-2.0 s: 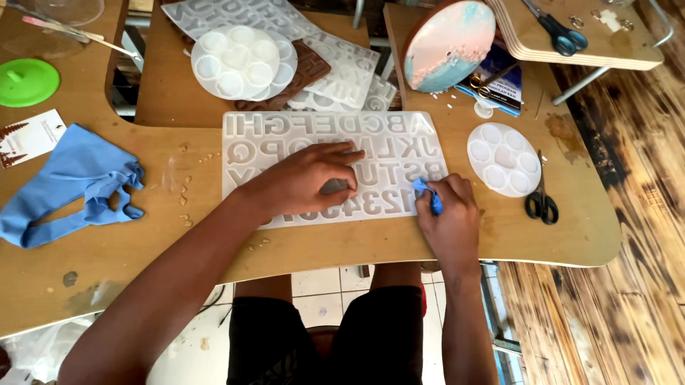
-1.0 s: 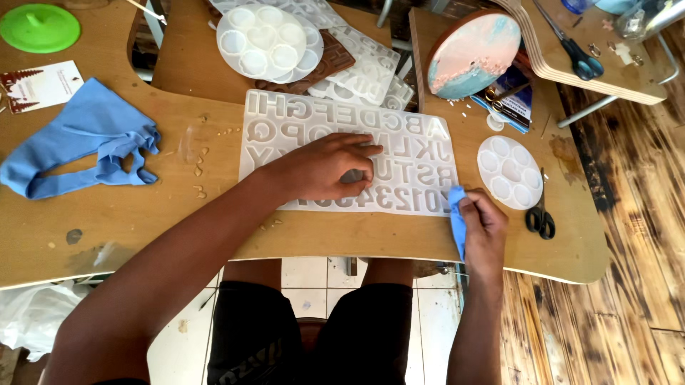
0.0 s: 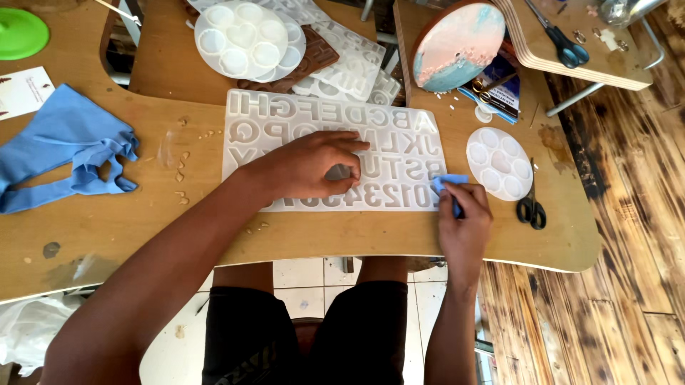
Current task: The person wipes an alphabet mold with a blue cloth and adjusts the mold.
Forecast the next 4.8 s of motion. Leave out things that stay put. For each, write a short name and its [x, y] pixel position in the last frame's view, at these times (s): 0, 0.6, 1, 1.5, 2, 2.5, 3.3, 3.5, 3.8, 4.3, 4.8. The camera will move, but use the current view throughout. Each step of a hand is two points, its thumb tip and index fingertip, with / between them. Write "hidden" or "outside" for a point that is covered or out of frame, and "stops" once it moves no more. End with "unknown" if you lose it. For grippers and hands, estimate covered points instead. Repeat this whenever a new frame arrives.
small blue cloth: [449, 188] [447, 189] [445, 188] [446, 192] [462, 192] [451, 193] [444, 207] [457, 211] [461, 209] [411, 131] [406, 129]
left hand: [349, 184]/[349, 184] [350, 184]/[350, 185] [355, 185]/[354, 183] [357, 186]/[358, 187] [358, 184]/[358, 183] [358, 187]/[356, 186] [359, 187]/[358, 187] [358, 186]/[356, 185] [355, 187]/[356, 185] [322, 144]/[326, 145] [317, 136]/[319, 120]
right hand: [452, 194]/[448, 185] [444, 190]/[441, 184] [440, 194]/[436, 189] [440, 209]/[445, 210] [473, 201]/[466, 200] [453, 205]/[451, 210] [443, 211]/[440, 213] [455, 214]/[452, 213] [477, 205]/[470, 205] [428, 123]/[419, 125] [425, 112]/[421, 113]

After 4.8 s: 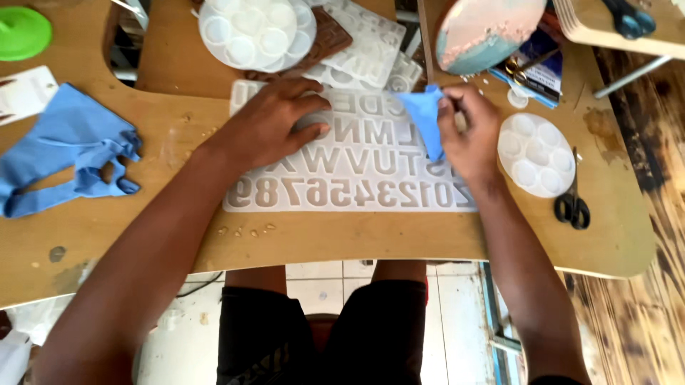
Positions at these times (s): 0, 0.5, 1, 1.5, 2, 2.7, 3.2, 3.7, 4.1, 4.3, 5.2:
small blue cloth: [425, 117] [494, 101] [459, 173] [462, 185] [504, 181] [463, 187] [477, 180] [485, 207] [440, 163] [406, 172] [215, 149]
left hand: [325, 127]/[327, 109] [339, 144]/[342, 111] [338, 144]/[343, 112] [339, 144]/[347, 111] [332, 155]/[369, 159] [336, 157]/[368, 162] [367, 214]/[376, 159] [367, 216]/[379, 156] [354, 166]/[375, 134] [343, 150]/[361, 124] [278, 98]/[286, 91]
right hand: [447, 97]/[442, 97] [523, 72]/[515, 79] [474, 200]/[455, 181] [482, 202]/[468, 184] [515, 194]/[510, 179] [464, 211]/[452, 199] [493, 187]/[484, 175] [480, 224]/[462, 214] [460, 178]/[451, 160] [381, 187]/[368, 167] [233, 143]/[214, 126]

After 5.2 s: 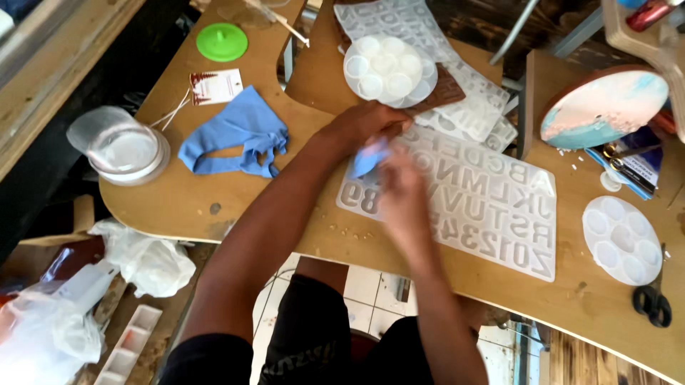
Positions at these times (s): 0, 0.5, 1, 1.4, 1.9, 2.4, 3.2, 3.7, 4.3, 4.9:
small blue cloth: [369, 159] [364, 204] [485, 159] [391, 187] [387, 241] [432, 192] [447, 248] [461, 192] [439, 263] [500, 208]
left hand: [402, 131]/[409, 127] [410, 116]/[410, 125] [406, 120]/[401, 127] [403, 124]/[399, 132] [400, 123]/[403, 129] [410, 128]/[404, 133] stops
right hand: [384, 159]/[375, 143] [361, 243]/[339, 221] [507, 151]/[508, 136] [372, 222]/[360, 189] [416, 273]/[382, 241] [415, 207]/[414, 182] [469, 255]/[454, 230] [441, 216]/[432, 185] [463, 285]/[441, 265] [482, 224]/[467, 205]

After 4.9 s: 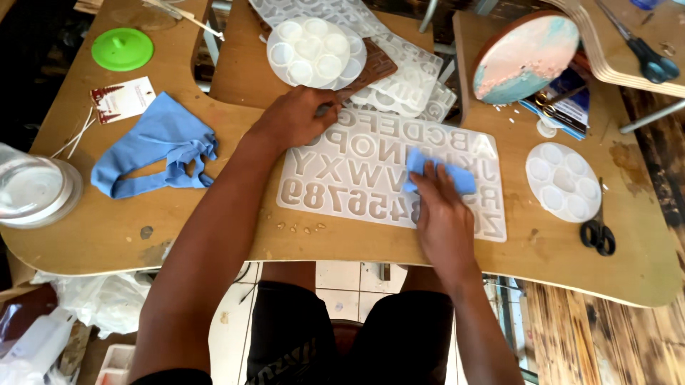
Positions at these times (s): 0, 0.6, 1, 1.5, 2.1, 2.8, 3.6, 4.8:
small blue cloth: [439, 174] [419, 230] [537, 206] [453, 205] [513, 240] [460, 226] [473, 210] [504, 291]
translucent alphabet and number mold: [394, 169] [389, 175] [387, 173] [385, 178] [381, 176] [384, 178] [383, 176] [388, 178]
right hand: [425, 194]/[408, 177] [414, 267]/[391, 247] [550, 213]/[551, 189] [441, 237]/[426, 214] [542, 237]/[531, 239] [467, 254]/[452, 231] [487, 244]/[470, 213] [542, 249]/[516, 258]

